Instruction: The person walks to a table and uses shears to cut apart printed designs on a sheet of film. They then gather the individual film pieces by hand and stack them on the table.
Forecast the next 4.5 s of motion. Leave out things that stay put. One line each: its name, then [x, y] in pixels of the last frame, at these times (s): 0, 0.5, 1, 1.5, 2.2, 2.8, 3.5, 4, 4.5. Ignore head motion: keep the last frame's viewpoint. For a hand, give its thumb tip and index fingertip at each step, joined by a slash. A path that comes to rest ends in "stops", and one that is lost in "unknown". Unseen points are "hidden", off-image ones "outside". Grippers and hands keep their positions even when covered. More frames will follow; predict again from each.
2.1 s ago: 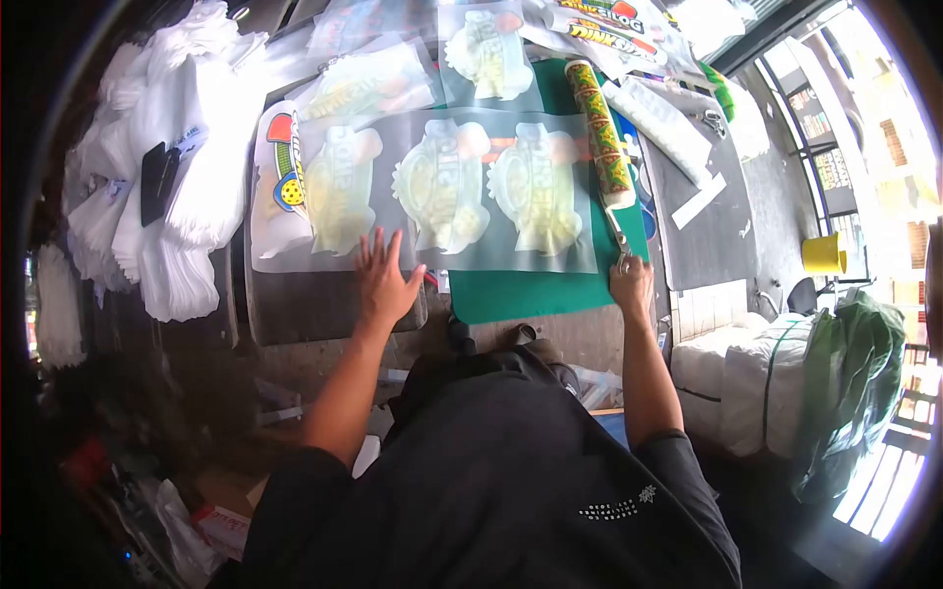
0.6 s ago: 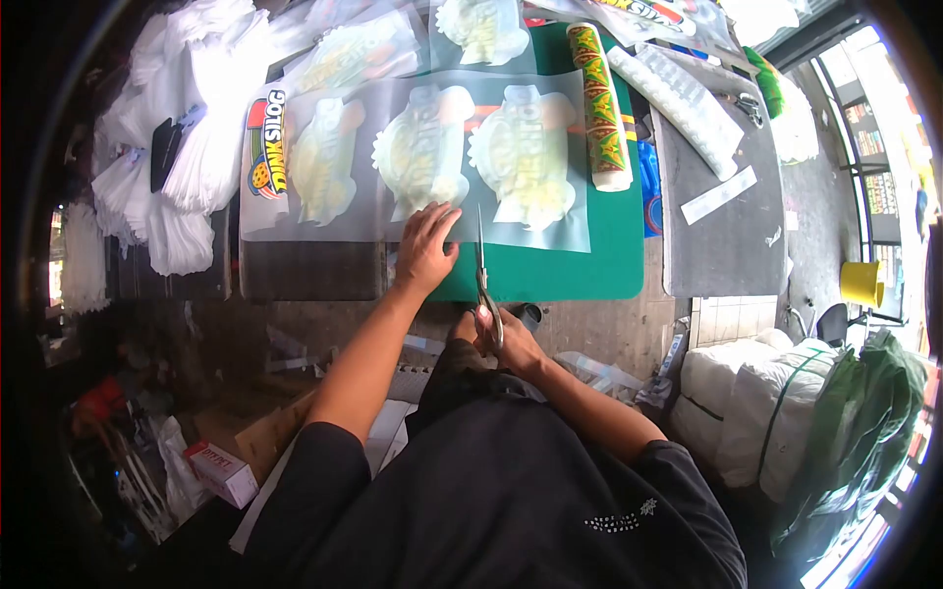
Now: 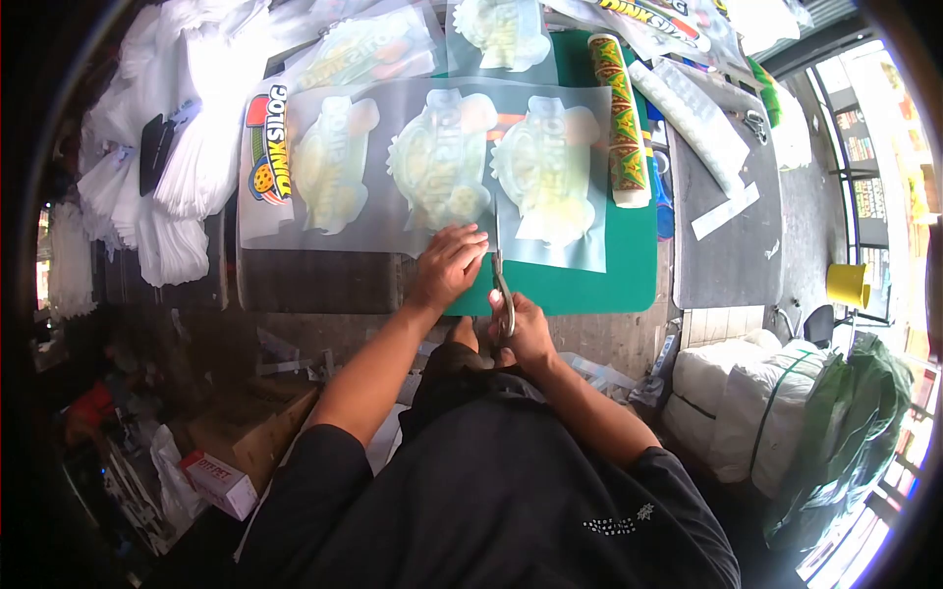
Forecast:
metal shears: [500, 272] [499, 242] [491, 212] [485, 181] [506, 145] [504, 177] [503, 337] [455, 296] [444, 179]
long printed film sheet: [427, 169] [420, 171] [419, 163] [410, 155] [344, 164] [331, 179] [399, 179] [393, 175] [369, 181]
left hand: [481, 247]/[484, 243] [476, 252]/[477, 246] [465, 251]/[468, 242] [444, 237]/[445, 231] [432, 253]/[432, 246] [477, 287]/[477, 270] [429, 254]/[424, 220] [435, 250]/[438, 242] [416, 258]/[412, 252]
right hand: [491, 290]/[492, 309] [492, 255]/[496, 277] [483, 217]/[479, 244] [484, 184]/[465, 204] [499, 147]/[500, 174] [492, 201]/[500, 208] [516, 376]/[518, 374] [449, 316]/[453, 338] [440, 176]/[437, 216]

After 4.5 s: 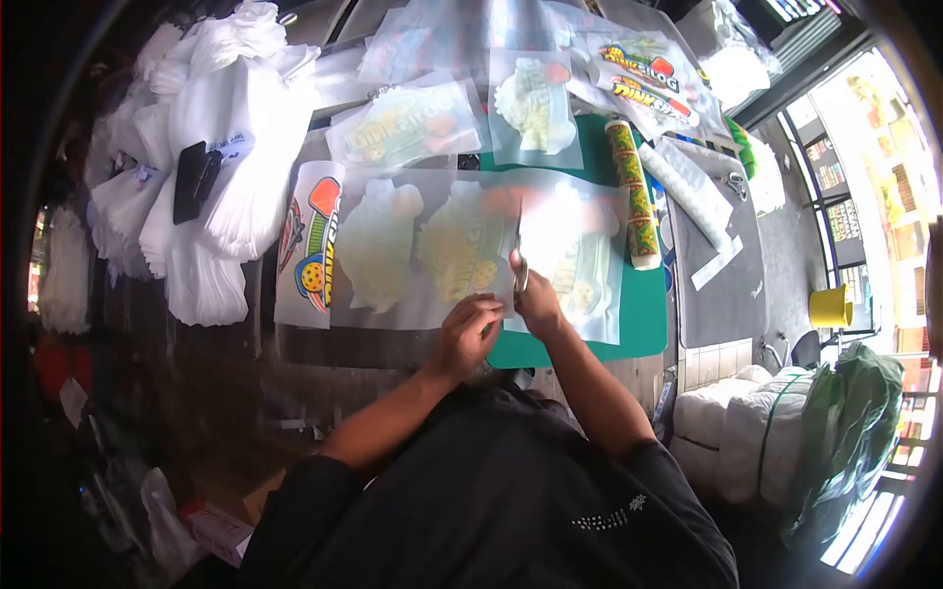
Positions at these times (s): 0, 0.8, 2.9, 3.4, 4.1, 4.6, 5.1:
metal shears: [519, 250] [529, 189] [621, 279] stops
long printed film sheet: [449, 247] [390, 252] [434, 262] [434, 262] [434, 262] [452, 262] [459, 260]
right hand: [517, 248]/[507, 281] [529, 194]/[519, 216] unknown

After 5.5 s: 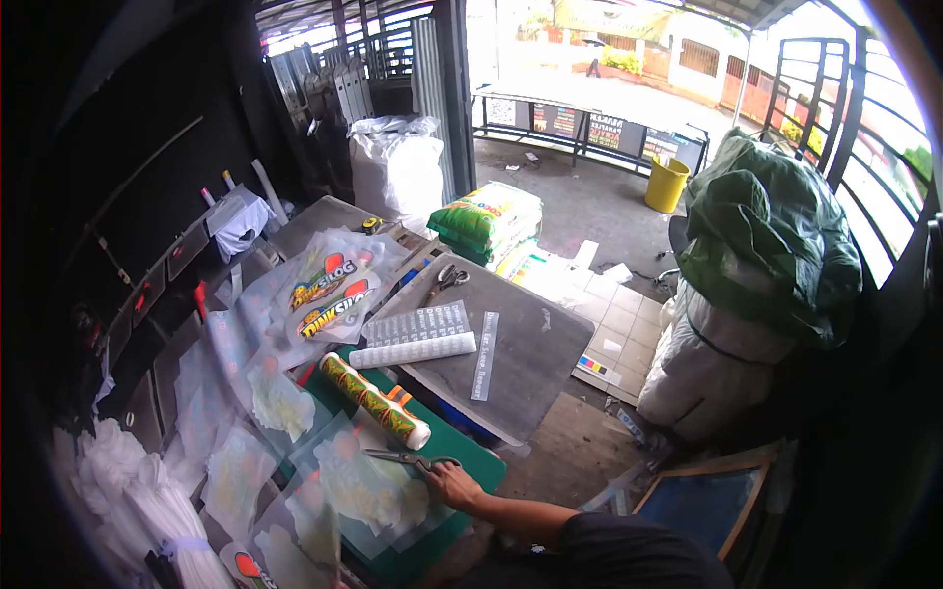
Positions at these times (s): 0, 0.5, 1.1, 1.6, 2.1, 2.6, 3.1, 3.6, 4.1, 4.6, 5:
metal shears: [415, 461] [406, 463] [377, 563] [356, 579] [398, 551] [392, 518] [422, 577] outside outside outside outside
long printed film sheet: [292, 545] [308, 550] [305, 559] [300, 569] [298, 571] [312, 546] [317, 545] [312, 542] [306, 547] stops
left hand: [350, 581]/[335, 572] outside/[344, 579] outside outside outside outside/[326, 587] outside/[311, 582] [356, 588]/[341, 575] outside/[342, 581] [347, 584]/[341, 579] [352, 578]/[343, 571]
right hand: [434, 484]/[429, 474] [433, 475]/[434, 467] [372, 588]/[387, 588] outside [374, 572]/[388, 570] [372, 548]/[387, 544] [408, 587]/[423, 585] outside outside outside outside

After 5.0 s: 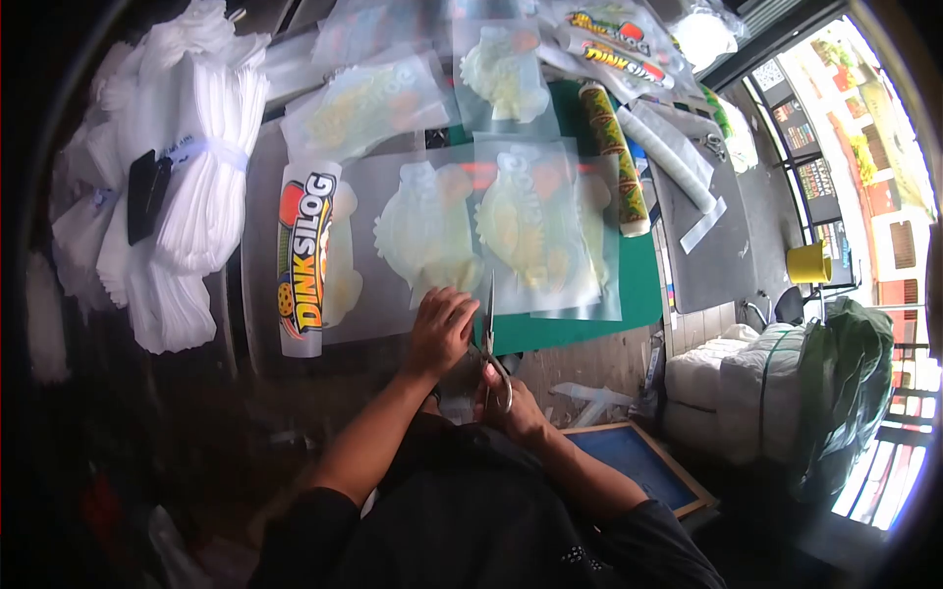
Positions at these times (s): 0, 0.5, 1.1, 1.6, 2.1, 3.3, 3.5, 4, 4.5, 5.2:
metal shears: [491, 350] [495, 328] [510, 312] [485, 303] [469, 269] [513, 185] [543, 221] [551, 265] [566, 330] [461, 419]
long printed film sheet: [424, 240] [431, 239] [427, 248] [426, 244] [427, 242] [374, 253] [372, 257] [393, 266] [408, 254] [375, 247]
left hand: [465, 315]/[471, 301] [471, 325]/[470, 324] [462, 330]/[461, 330] [454, 325]/[451, 321] [433, 315]/[430, 312] [426, 324]/[423, 322] [441, 323]/[438, 320] [430, 344]/[422, 316] [399, 338]/[408, 309] [400, 338]/[390, 297]
right hand: [487, 364]/[478, 392] [495, 337]/[484, 363] [514, 322]/[523, 347] [481, 307]/[484, 331] [463, 280]/[453, 302] [499, 194]/[502, 217] [529, 227]/[525, 250] [530, 286]/[535, 285] [555, 352]/[559, 359] [474, 438]/[463, 454]

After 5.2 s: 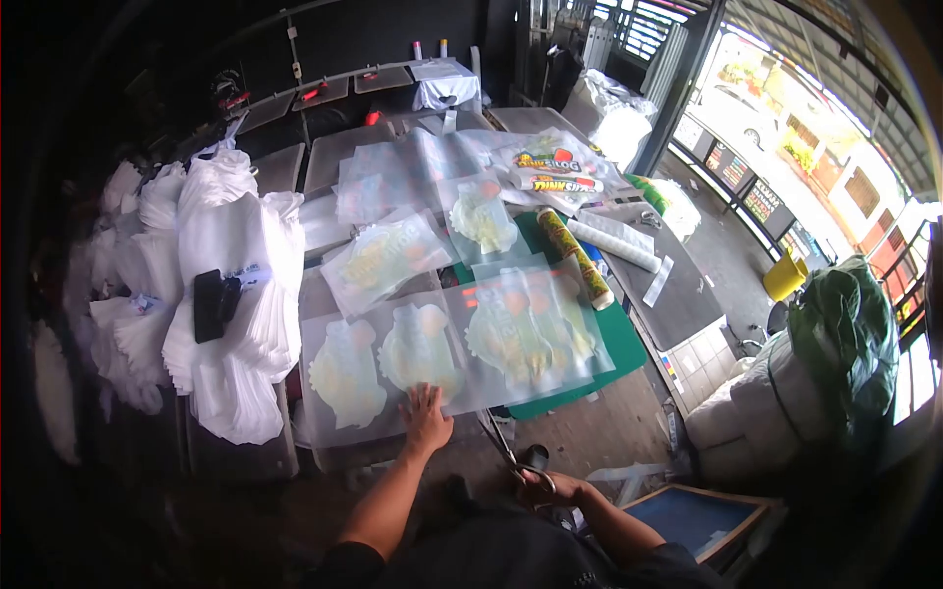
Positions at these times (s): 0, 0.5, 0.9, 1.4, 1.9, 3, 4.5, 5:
metal shears: [511, 459] [491, 436] [489, 436] [482, 386] [471, 315] [474, 456] [442, 410] [433, 391]
long printed film sheet: [420, 350] [421, 361] [422, 363] [425, 359] [415, 367] [423, 358] [414, 372] [416, 370]
left hand: [448, 417]/[436, 387] [456, 418]/[446, 388] [469, 410]/[469, 399] [471, 409]/[469, 406] [480, 406]/[478, 403] [415, 423]/[415, 401] [430, 429]/[429, 421] [426, 425]/[425, 418]
right hand: [526, 467]/[519, 493] [497, 442]/[491, 473] [489, 443]/[495, 466] [476, 385]/[484, 414] [461, 326]/[469, 343] [490, 469]/[495, 493] [440, 412]/[446, 434] [434, 391]/[432, 422]

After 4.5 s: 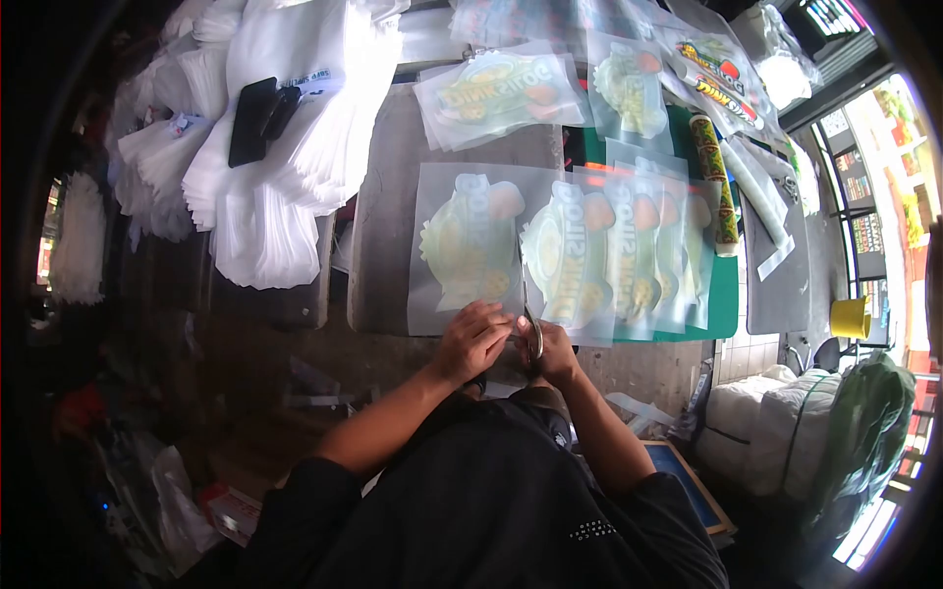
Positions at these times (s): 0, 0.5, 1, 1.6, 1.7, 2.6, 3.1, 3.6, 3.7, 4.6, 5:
metal shears: [529, 317] [525, 290] [522, 270] [544, 235] [549, 229] [734, 303] [732, 299] [723, 307] stops
long printed film sheet: [508, 253] [514, 254] [510, 255] [494, 246] [503, 245] [582, 252] [641, 248] [606, 242] [609, 228] [466, 220] [466, 230]
cut printed film piece: hidden hidden hidden [576, 261] [576, 261] [576, 261] [576, 261] [586, 257] [591, 246] [462, 231] [460, 236]
left hand: [502, 331]/[507, 323] [503, 329]/[504, 321] [494, 328]/[495, 322] [502, 336]/[503, 333] [505, 338]/[506, 334] [560, 327]/[578, 307] [623, 303]/[643, 290] [576, 295]/[592, 285] [576, 294]/[591, 286] [443, 125]/[417, 117] [440, 138]/[424, 127]
right hand: [522, 312]/[518, 338] [525, 286]/[506, 319] [521, 272]/[500, 297] [540, 238]/[537, 266] [547, 226]/[541, 251] [721, 318]/[722, 328] [717, 319]/[726, 313] [658, 316]/[686, 275] [604, 315]/[612, 278] [473, 295]/[456, 287] [466, 312]/[458, 292]

